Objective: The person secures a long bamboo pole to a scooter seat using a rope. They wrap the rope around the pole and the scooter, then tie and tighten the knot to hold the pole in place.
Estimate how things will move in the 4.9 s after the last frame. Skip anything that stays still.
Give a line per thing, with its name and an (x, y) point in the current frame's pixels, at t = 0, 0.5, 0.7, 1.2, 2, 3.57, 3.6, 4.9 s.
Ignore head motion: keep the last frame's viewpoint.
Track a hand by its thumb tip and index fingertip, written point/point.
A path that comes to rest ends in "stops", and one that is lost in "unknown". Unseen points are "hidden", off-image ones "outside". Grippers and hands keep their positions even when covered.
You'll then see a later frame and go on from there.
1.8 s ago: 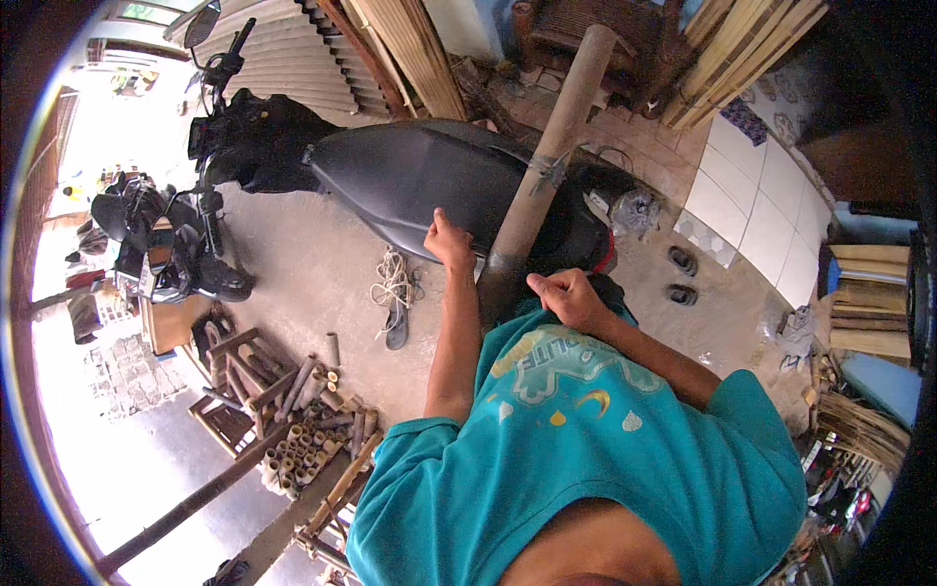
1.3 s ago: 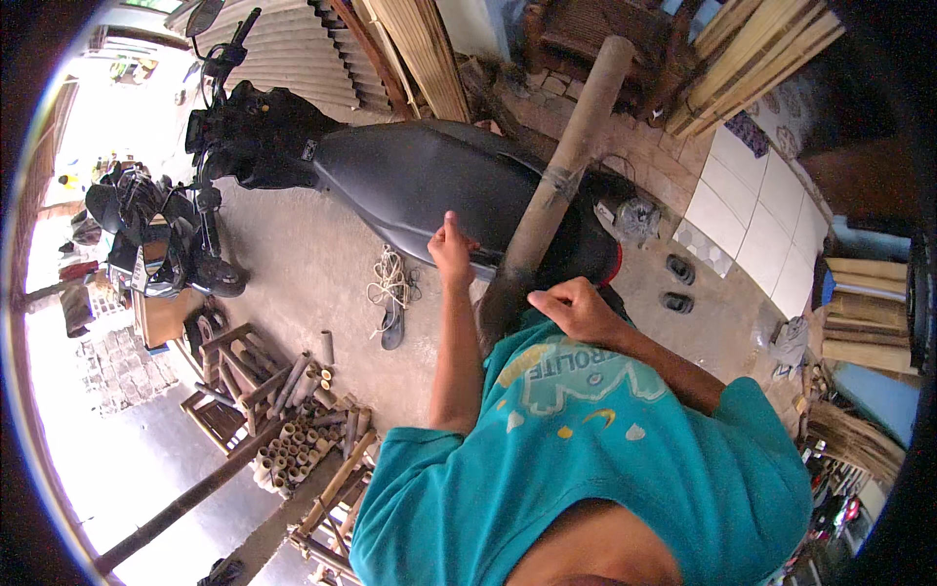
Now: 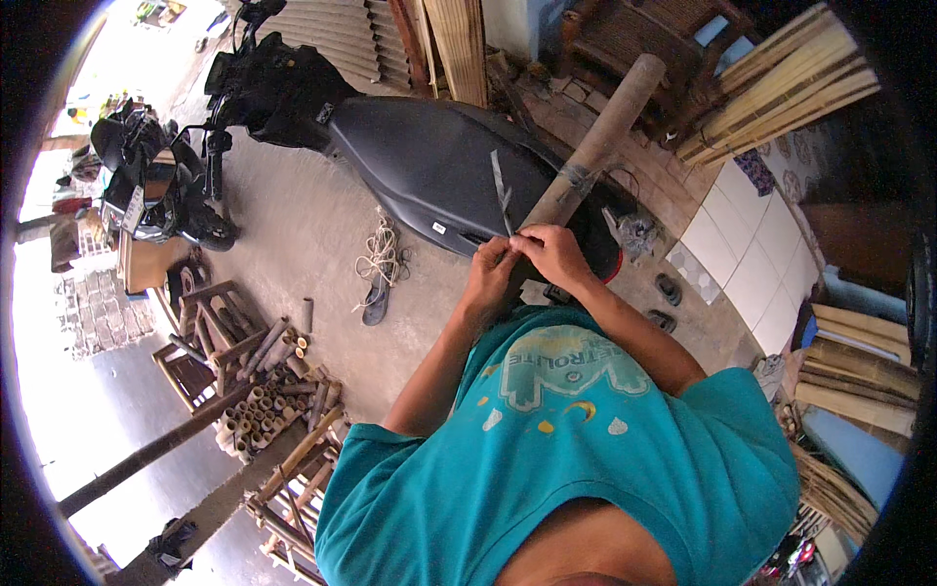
grey rubber strap: (507, 217) (518, 244) (510, 249) (516, 257) (500, 261) (534, 260) (534, 258) (516, 254)
left hand: (519, 246)/(521, 254) (516, 269)/(516, 256) (524, 276)/(521, 252) (487, 253)/(489, 251) (464, 208)/(460, 212) (519, 249)/(516, 241) (519, 248)/(516, 240) (511, 266)/(505, 257)
right hand: (515, 245)/(524, 237) (531, 244)/(533, 239) (529, 239)/(534, 241) (547, 264)/(548, 263) (534, 266)/(548, 293) (549, 289)/(553, 286) (543, 287)/(545, 285) (525, 257)/(527, 251)

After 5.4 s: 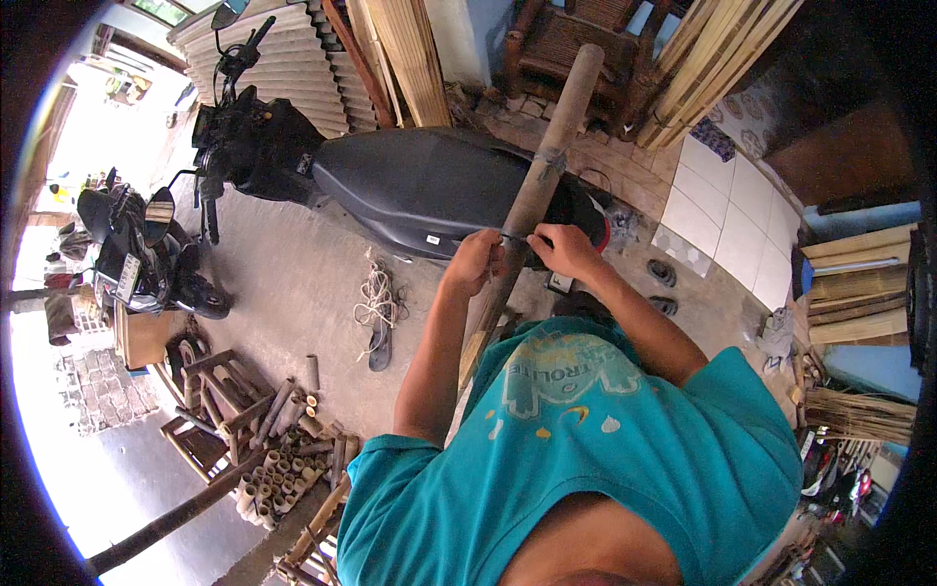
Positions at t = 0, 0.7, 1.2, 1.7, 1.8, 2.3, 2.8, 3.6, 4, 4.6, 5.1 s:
long bamboo pole: (518, 227) (518, 227) (518, 227) (518, 227) (518, 227) (518, 227) (519, 224) (522, 228) (515, 242) (514, 244) (508, 266)
left hand: (496, 233)/(503, 242) (471, 236)/(485, 247) (513, 229)/(512, 225) (519, 250)/(512, 230) (517, 251)/(511, 234) (469, 248)/(471, 248) (508, 303)/(472, 278) (508, 305)/(475, 282) (490, 350)/(441, 315) (470, 388)/(444, 360) (474, 380)/(433, 353)
right hand: (528, 239)/(538, 240) (529, 244)/(538, 237) (530, 247)/(523, 238) (522, 223)/(525, 219) (517, 230)/(518, 227) (555, 234)/(554, 225) (558, 94)/(586, 99) (555, 88)/(580, 93) (576, 121)/(590, 124) (577, 182)/(590, 183) (581, 177)/(595, 171)

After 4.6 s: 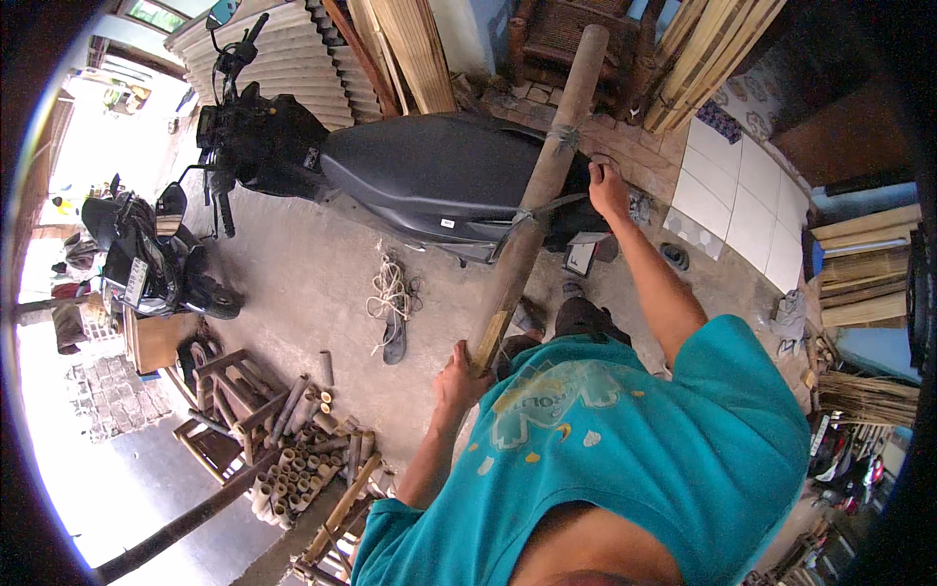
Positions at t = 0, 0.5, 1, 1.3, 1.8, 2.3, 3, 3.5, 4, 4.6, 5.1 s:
long bamboo pole: (530, 223) (526, 245) (506, 254) (500, 292) (498, 339) (487, 341) (501, 303) (528, 229) stops
left hand: (487, 373)/(460, 345) (492, 364)/(449, 338) (437, 450)/(412, 443) (442, 447)/(417, 440) (444, 447)/(418, 437) (444, 446)/(417, 428) (449, 446)/(421, 424) (496, 360)/(448, 335) (509, 313)/(483, 296) stops
right hand: (590, 161)/(602, 162) (593, 156)/(607, 151) (654, 387)/(658, 385) (643, 410)/(646, 407) (540, 387)/(544, 377) (595, 426)/(597, 426) (565, 387)/(565, 392) (623, 123)/(619, 128) (565, 58)/(590, 59) (566, 58)/(598, 55) (574, 58)/(605, 57)

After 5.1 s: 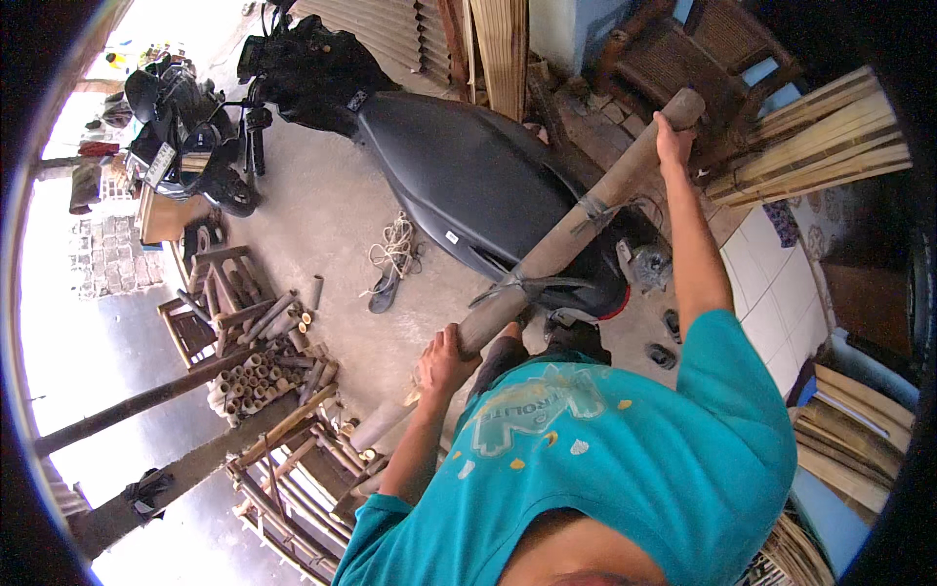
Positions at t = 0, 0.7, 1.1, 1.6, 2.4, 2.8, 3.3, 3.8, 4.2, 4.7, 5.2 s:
long bamboo pole: (520, 281) (517, 286) (513, 290) (522, 281) (465, 344) (485, 333) (425, 382) stops
long grey rubber strap: hidden hidden hidden hidden hidden hidden hidden (388, 264) (412, 255) (285, 287) (238, 346)
left hand: (476, 353)/(456, 327) (475, 354)/(455, 326) (475, 352)/(455, 327) (478, 356)/(456, 328) (410, 437)/(397, 420) (368, 433)/(363, 413) (347, 401)/(347, 393) (326, 363)/(325, 365) (311, 356)/(309, 355) (294, 330)/(296, 320) (215, 293)/(220, 291)
right hand: (655, 115)/(689, 125) (648, 103)/(682, 116) (650, 107)/(683, 121) (669, 147)/(666, 156) (555, 384)/(555, 393) (511, 334)/(494, 314) (389, 326)/(394, 314) (391, 269)/(398, 268) (400, 254)/(415, 256) (287, 295)/(289, 299) (241, 371)/(250, 371)

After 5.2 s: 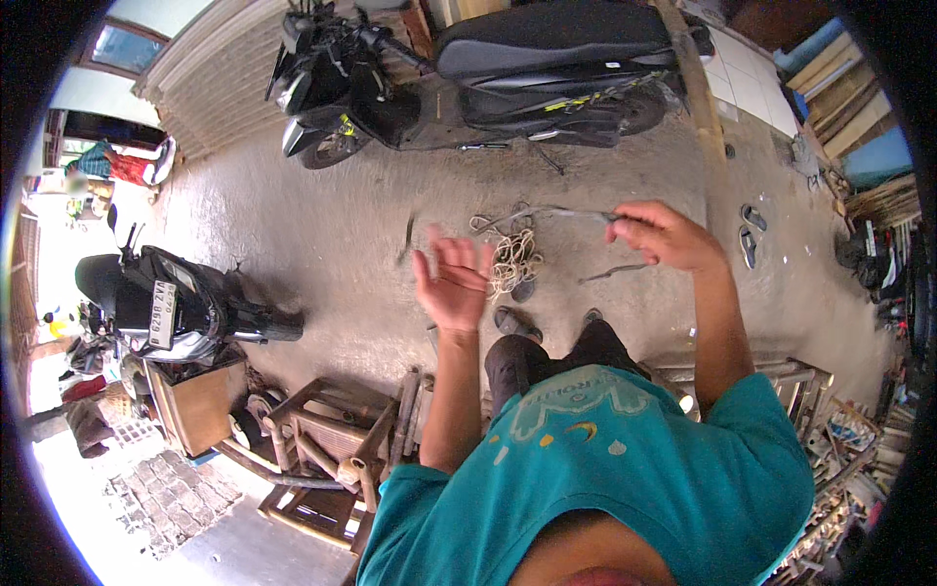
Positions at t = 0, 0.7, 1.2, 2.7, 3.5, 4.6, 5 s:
long grey rubber strap: (571, 214) (817, 262) (787, 265) (810, 93) (646, 26) (658, 37) (660, 45)
left hand: (413, 257)/(431, 229) (542, 41)/(535, 42) (349, 112)/(360, 115) (807, 117)/(797, 113) (640, 23)/(632, 22) (644, 39)/(637, 40) (646, 45)/(639, 43)
right hand: (617, 228)/(614, 238) (864, 362)/(858, 352) (882, 353)/(876, 353) (790, 12)/(782, 6) (648, 26)/(646, 27) (653, 14)/(654, 26) (658, 24)/(653, 45)

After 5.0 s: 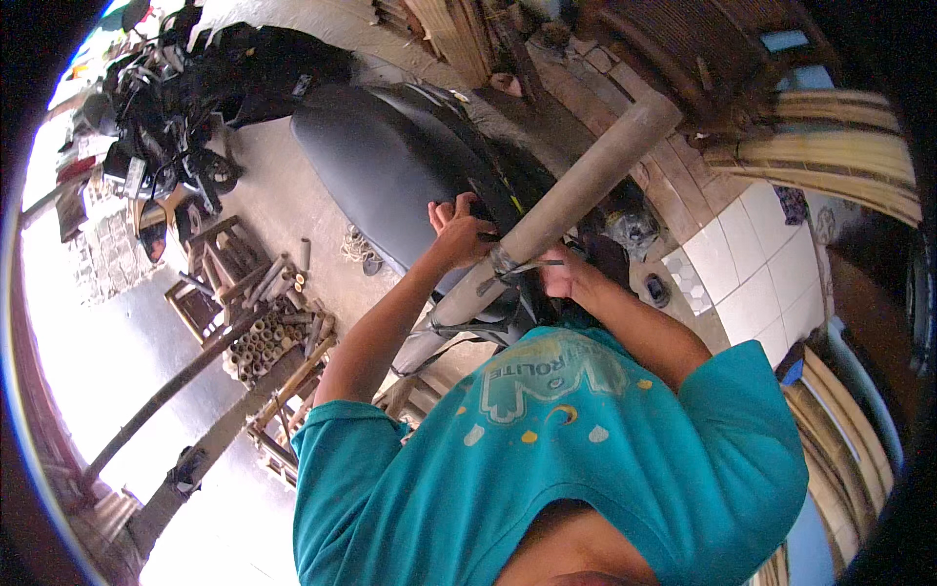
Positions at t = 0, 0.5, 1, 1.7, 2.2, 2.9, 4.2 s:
long grey rubber strap: (512, 261) (511, 261) (470, 246) (463, 278) (457, 173) (512, 240) (498, 227)
left hand: (489, 248)/(493, 234) (488, 250)/(495, 233) (389, 202)/(401, 197) (526, 268)/(520, 251) (481, 237)/(472, 233) (487, 235)/(488, 233) (478, 219)/(468, 210)
right hand: (543, 241)/(510, 251) (527, 237)/(508, 248) (562, 286)/(558, 272) unknown

